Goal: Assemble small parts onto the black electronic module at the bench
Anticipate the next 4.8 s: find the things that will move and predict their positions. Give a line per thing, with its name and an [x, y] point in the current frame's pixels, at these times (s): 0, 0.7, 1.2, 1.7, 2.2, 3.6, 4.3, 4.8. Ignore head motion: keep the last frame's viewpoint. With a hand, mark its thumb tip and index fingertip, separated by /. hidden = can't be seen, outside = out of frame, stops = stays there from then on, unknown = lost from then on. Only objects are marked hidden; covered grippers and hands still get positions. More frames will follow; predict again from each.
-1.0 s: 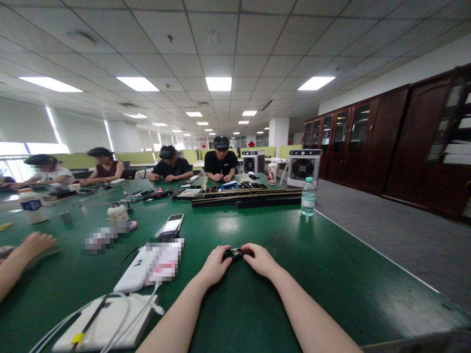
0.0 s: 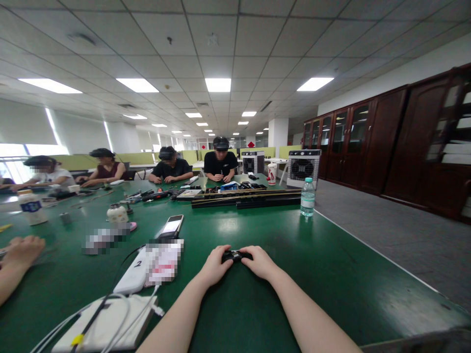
small dark component: hidden hidden [238, 254] [245, 245] [252, 238] [242, 250] [237, 257] hidden
right hand: [243, 260]/[238, 252] [237, 262]/[233, 256] [238, 261]/[235, 256] [246, 249]/[243, 243] [252, 242]/[249, 234] [243, 254]/[239, 247] [238, 263]/[233, 257] [244, 261]/[238, 250]

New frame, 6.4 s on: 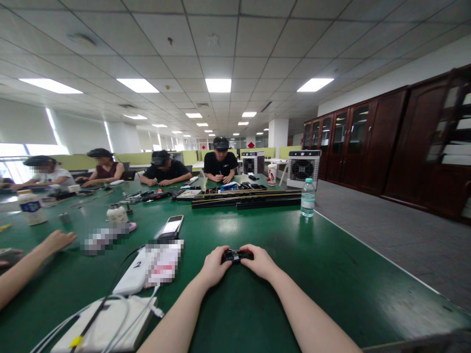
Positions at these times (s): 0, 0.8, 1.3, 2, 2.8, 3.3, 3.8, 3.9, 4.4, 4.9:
small dark component: hidden hidden hidden hidden hidden hidden [238, 255] [239, 253] [245, 246] [251, 240]
right hand: [243, 261]/[238, 251] [243, 260]/[239, 252] [245, 259]/[239, 251] [245, 257]/[239, 251] [244, 256]/[239, 251] [239, 263]/[234, 257] [239, 259]/[235, 256] [240, 257]/[236, 254] [246, 250]/[241, 245] [251, 243]/[246, 237]

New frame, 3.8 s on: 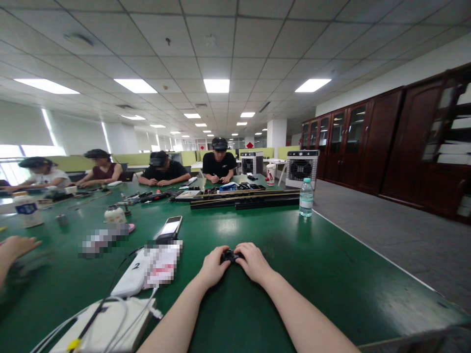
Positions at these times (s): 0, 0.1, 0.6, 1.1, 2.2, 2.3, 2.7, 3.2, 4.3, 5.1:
small dark component: [237, 255] [238, 253] [244, 246] [250, 240] [253, 235] [253, 235] [250, 241] [238, 251] hidden hidden
right hand: [238, 259]/[233, 256] [239, 257]/[234, 254] [245, 250]/[239, 245] [249, 243]/[245, 237] [254, 238]/[249, 231] [253, 239]/[249, 231] [250, 245]/[246, 238] [239, 254]/[235, 249] [240, 261]/[233, 254] [244, 260]/[238, 250]

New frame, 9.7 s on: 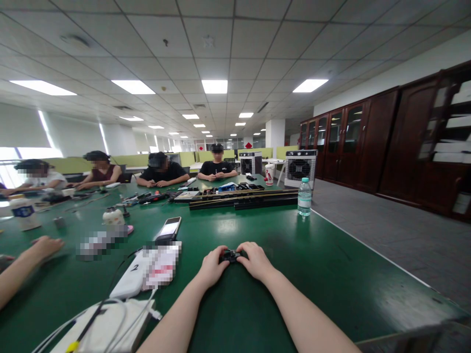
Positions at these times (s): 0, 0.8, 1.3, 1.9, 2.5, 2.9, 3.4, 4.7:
small dark component: [238, 253] [249, 241] [251, 237] [251, 237] [242, 250] [236, 252] hidden hidden
right hand: [239, 259]/[236, 255] [248, 245]/[245, 238] [250, 241]/[246, 234] [251, 240]/[247, 234] [241, 254]/[238, 249] [237, 255]/[233, 251] [236, 263]/[233, 258] [246, 257]/[237, 250]

